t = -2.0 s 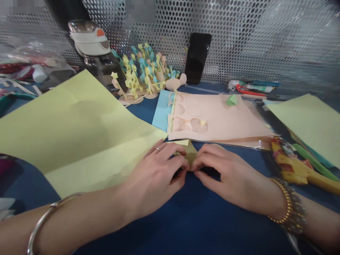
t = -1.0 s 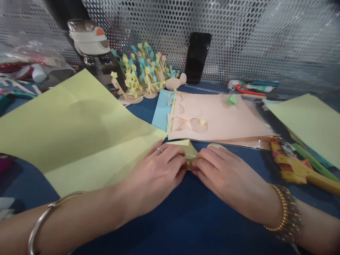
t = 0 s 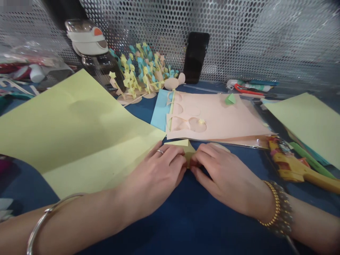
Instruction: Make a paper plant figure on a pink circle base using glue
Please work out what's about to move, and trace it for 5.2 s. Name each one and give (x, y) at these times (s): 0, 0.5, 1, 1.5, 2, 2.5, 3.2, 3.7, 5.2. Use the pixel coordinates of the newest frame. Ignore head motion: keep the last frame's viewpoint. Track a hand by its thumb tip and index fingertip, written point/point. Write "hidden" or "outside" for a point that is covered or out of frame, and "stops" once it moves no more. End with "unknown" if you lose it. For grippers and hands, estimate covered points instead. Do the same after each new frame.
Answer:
left hand: (183, 169)/(182, 167) (182, 166)/(179, 165) (183, 165)/(185, 165) (181, 168)/(183, 168) (182, 167)/(185, 168) (183, 168)/(184, 171) (183, 168)/(181, 170) (183, 170)/(185, 170) (179, 177)/(186, 171)

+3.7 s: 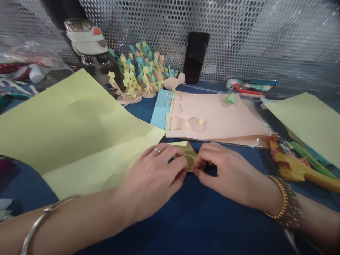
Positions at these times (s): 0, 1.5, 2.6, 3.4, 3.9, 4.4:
small yellow paper piece: (189, 154) (187, 154) (186, 153) (186, 150) (185, 151) (183, 147)
left hand: (183, 169)/(185, 169) (179, 176)/(186, 171) (176, 178)/(186, 163) (181, 177)/(185, 157) (180, 182)/(183, 163) (176, 179)/(183, 154)
right hand: (200, 169)/(199, 172) (199, 168)/(200, 173) (198, 167)/(192, 168) (201, 170)/(198, 169) (203, 167)/(200, 167) (205, 167)/(194, 160)

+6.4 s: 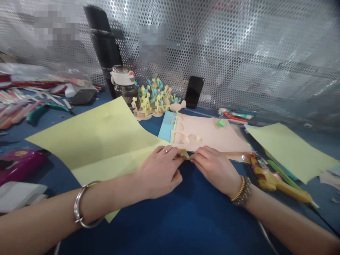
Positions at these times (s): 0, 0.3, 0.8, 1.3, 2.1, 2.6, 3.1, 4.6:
small yellow paper piece: (185, 154) (185, 156) (185, 159) (187, 167) (185, 163) (185, 163) (186, 163) (185, 160)
left hand: (180, 169)/(186, 161) (180, 174)/(185, 163) (180, 177)/(185, 166) (184, 189)/(186, 175) (181, 186)/(189, 177) (180, 186)/(189, 175) (180, 186)/(185, 174) (180, 184)/(186, 163)
right hand: (193, 160)/(192, 162) (192, 162)/(193, 164) (192, 162)/(194, 166) (196, 171)/(197, 177) (197, 171)/(198, 178) (197, 171)/(198, 178) (198, 170)/(198, 177) (198, 169)/(193, 168)

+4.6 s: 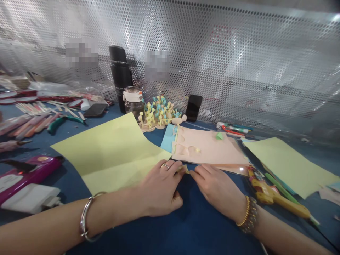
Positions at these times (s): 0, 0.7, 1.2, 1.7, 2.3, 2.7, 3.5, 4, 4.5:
small yellow paper piece: (185, 170) (187, 170) (187, 172) (191, 170) (204, 178) (204, 181) (202, 180) (197, 168) (201, 180)
left hand: (180, 194)/(186, 173) (182, 188)/(187, 174) (183, 173)/(183, 175) (187, 169)/(188, 175) (206, 179)/(205, 183) (207, 186)/(206, 192) (207, 188)/(205, 187) (202, 174)/(201, 175) (201, 184)/(200, 179)
right hand: (197, 180)/(193, 178) (197, 174)/(197, 178) (195, 173)/(194, 177) (198, 168)/(195, 167) (205, 168)/(210, 177) (204, 172)/(204, 179) (204, 171)/(210, 181) (219, 159)/(220, 172) (206, 181)/(204, 178)

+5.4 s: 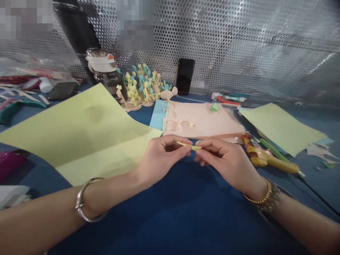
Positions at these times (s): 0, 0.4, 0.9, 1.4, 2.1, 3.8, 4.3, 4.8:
small yellow paper piece: (192, 147) (193, 144) (195, 149) (194, 148) (192, 149) (185, 141) stops
yellow hot glue gun: (262, 156) (262, 156) (262, 156) (262, 156) (262, 156) hidden (258, 132) (250, 152)
left hand: (193, 147)/(191, 144) (189, 140)/(189, 141) (193, 148)/(191, 153) (193, 145)/(188, 151) (191, 143)/(187, 149) (186, 138)/(184, 145) stops

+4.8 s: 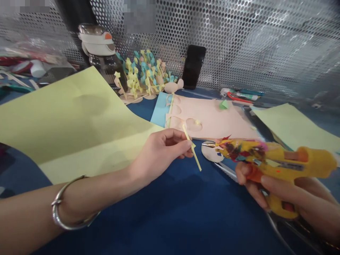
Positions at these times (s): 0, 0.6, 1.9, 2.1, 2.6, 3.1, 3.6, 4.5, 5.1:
yellow hot glue gun: (274, 163) (268, 166) (267, 165) (267, 165) (267, 166) (266, 167) (268, 168) hidden hidden
left hand: (194, 142)/(190, 146) (196, 145)/(190, 147) (197, 146)/(193, 147) (196, 146)/(192, 147) (197, 146)/(193, 148) (197, 146)/(193, 147) (196, 146)/(193, 147) (198, 147)/(194, 148) (200, 147)/(192, 148)
right hand: (253, 175)/(241, 179) (244, 177)/(238, 188) (244, 179)/(244, 195) (244, 178)/(247, 197) (243, 179)/(249, 200) (243, 181)/(247, 197) (244, 183)/(242, 195) unknown

